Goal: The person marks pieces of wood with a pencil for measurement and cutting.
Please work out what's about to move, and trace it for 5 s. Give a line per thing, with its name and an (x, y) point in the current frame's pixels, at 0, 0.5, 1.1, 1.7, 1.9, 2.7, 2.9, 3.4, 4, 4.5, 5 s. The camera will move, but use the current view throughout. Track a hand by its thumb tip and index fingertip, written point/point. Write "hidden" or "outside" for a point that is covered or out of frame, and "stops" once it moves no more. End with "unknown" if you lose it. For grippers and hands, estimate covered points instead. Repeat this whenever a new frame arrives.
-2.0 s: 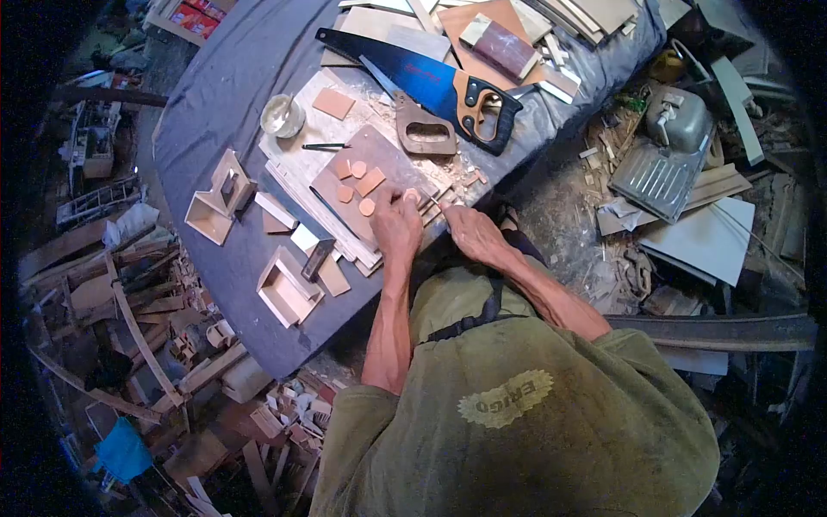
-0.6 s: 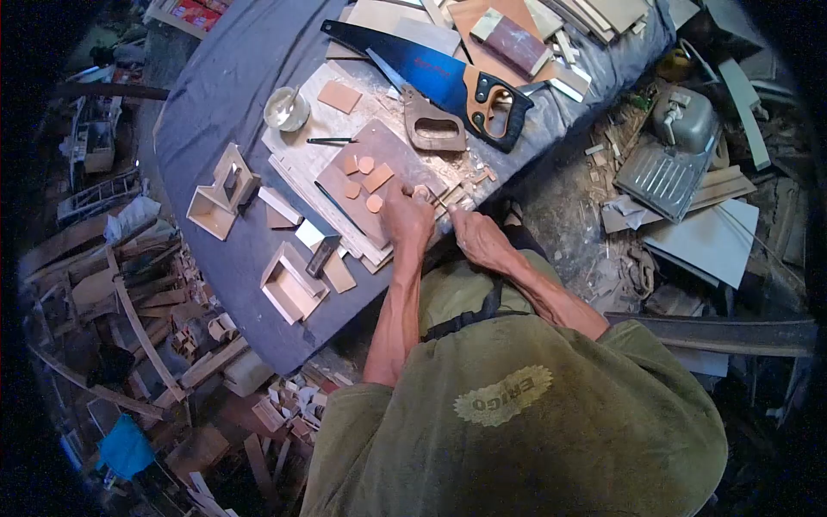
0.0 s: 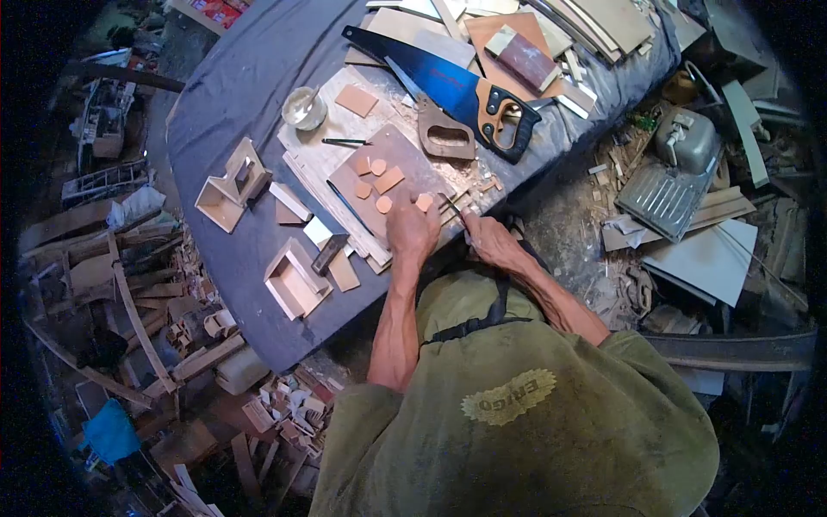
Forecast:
red-handled utility knife: (457, 213) (458, 214) (466, 207) (470, 203) (472, 202) (467, 203) (462, 202) stops
small wooden disc: (424, 202) (384, 205) stops
small wooden disc: (379, 167) (379, 167) (379, 167) (378, 166) (378, 166) (422, 188) (422, 188) (432, 188) stops
left hand: (428, 205)/(413, 198) (358, 202)/(341, 185) (379, 168)/(375, 155) (374, 165)/(366, 150) (368, 165)/(372, 147) (423, 193)/(407, 181) (416, 186)/(406, 180) (432, 186)/(422, 187) stops
right hand: (469, 226)/(469, 221) (469, 219)/(471, 226) (474, 210)/(479, 233) (480, 203)/(484, 233) (483, 204)/(487, 234) (476, 207)/(476, 223) (471, 212)/(470, 216) (470, 219)/(468, 211) (465, 217)/(476, 219) stops

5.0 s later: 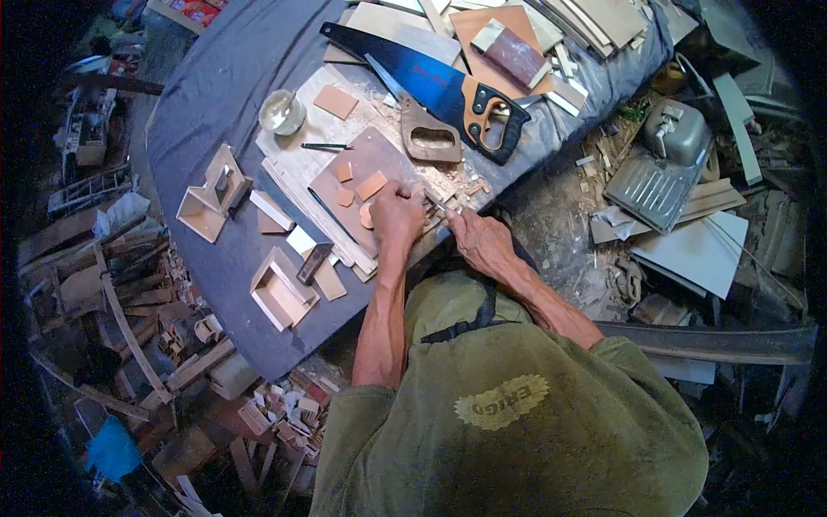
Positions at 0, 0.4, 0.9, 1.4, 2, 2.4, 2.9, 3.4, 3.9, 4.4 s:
left hand: (420, 194)/(410, 199) (421, 193)/(406, 193) (425, 201)/(408, 191) (415, 210)/(403, 192) (424, 204)/(410, 192) stops
right hand: (451, 219)/(464, 226) (453, 217)/(454, 214) (454, 217)/(455, 213) (465, 197)/(470, 230) (460, 221)/(459, 222) (457, 226)/(457, 216) (457, 224)/(460, 221) (453, 216)/(456, 213) stops

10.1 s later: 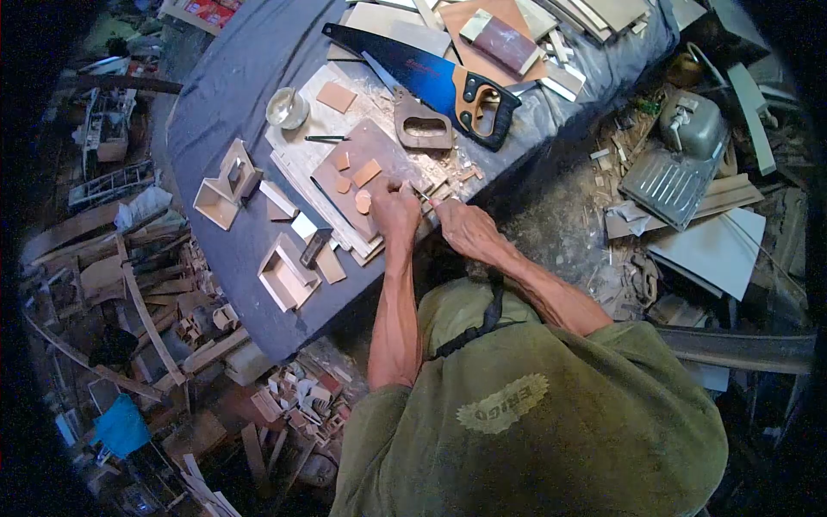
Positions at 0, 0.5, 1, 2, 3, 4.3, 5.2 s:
red-handled utility knife: (432, 202) (429, 191) (441, 193) (438, 199) (440, 192) (446, 191) (448, 193)
right hand: (437, 213)/(441, 209) (435, 203)/(443, 202) (442, 198)/(452, 214) (445, 215)/(445, 203) (449, 205)/(453, 202) (453, 194)/(459, 220) (458, 198)/(456, 209)

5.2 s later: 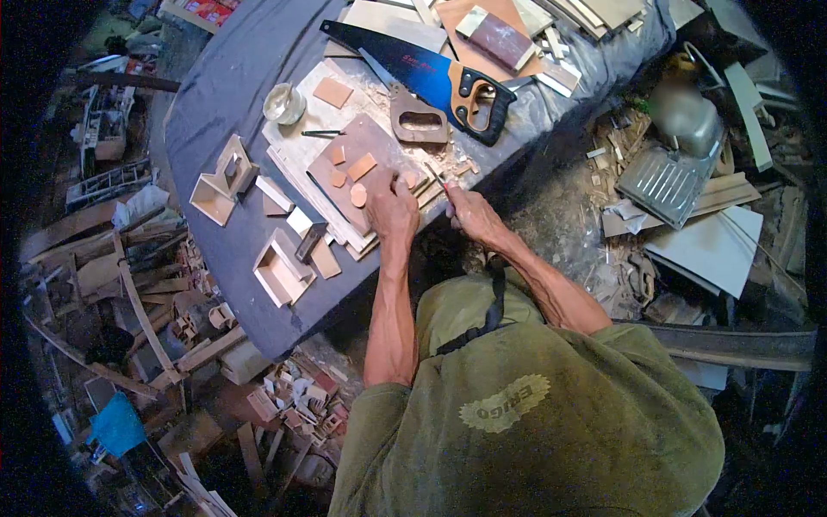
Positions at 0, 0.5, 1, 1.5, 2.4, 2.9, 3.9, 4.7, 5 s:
red-handled utility knife: (443, 186) (435, 194) (446, 179) (447, 184) (435, 189) (437, 182) (425, 178) (425, 167) (435, 159)
small wooden disc: (410, 180) (408, 178) (409, 177) (407, 175) (407, 175) (406, 177) (334, 178) (367, 174) (382, 172)
left hand: (401, 180)/(396, 173) (409, 173)/(403, 173) (409, 175)/(399, 170) (405, 176)/(394, 168) (404, 174)/(401, 173) (408, 182)/(401, 172) (339, 186)/(324, 172) (350, 177)/(319, 157) (383, 180)/(348, 154)
right hand: (453, 191)/(452, 202) (444, 206)/(445, 201) (453, 193)/(451, 195) (454, 195)/(458, 194) (447, 203)/(445, 199) (450, 196)/(451, 194) (431, 177)/(449, 198) (432, 173)/(440, 192) (441, 169)/(440, 185)

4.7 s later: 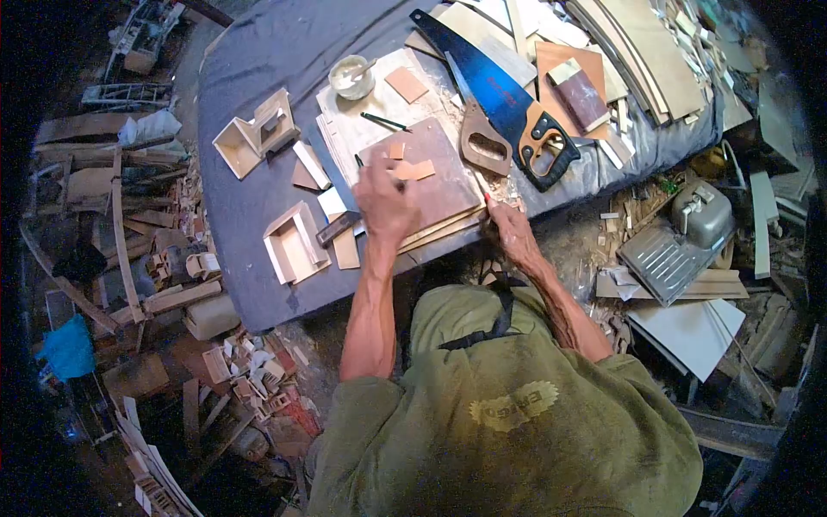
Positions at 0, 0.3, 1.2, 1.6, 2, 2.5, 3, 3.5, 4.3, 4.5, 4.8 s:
red-handled utility knife: (486, 195) (496, 190) (500, 200) (462, 184) (463, 171) (427, 135) (453, 144) (450, 148) (453, 150) (466, 150) (481, 149)
small wooden disc: (428, 182) (445, 186) (452, 187) (450, 187) (450, 175) (413, 150) (419, 159) (424, 167) (428, 168) (426, 157) (437, 153)
left hand: (412, 180)/(387, 149) (443, 194)/(422, 157) (411, 190)/(387, 171) (410, 190)/(380, 167) (421, 181)/(389, 145) (413, 185)/(383, 153) (407, 181)/(397, 160) (425, 178)/(422, 159) (426, 173)/(414, 162) (426, 161)/(414, 154) (437, 157)/(435, 156)
right hand: (494, 203)/(490, 222) (500, 202)/(491, 215) (491, 212)/(499, 216) (462, 201)/(461, 176) (448, 179)/(460, 169) (413, 154)/(427, 143) (439, 168)/(447, 133) (442, 171)/(451, 139) (443, 169)/(451, 145) (445, 163)/(449, 147) (455, 163)/(454, 148)

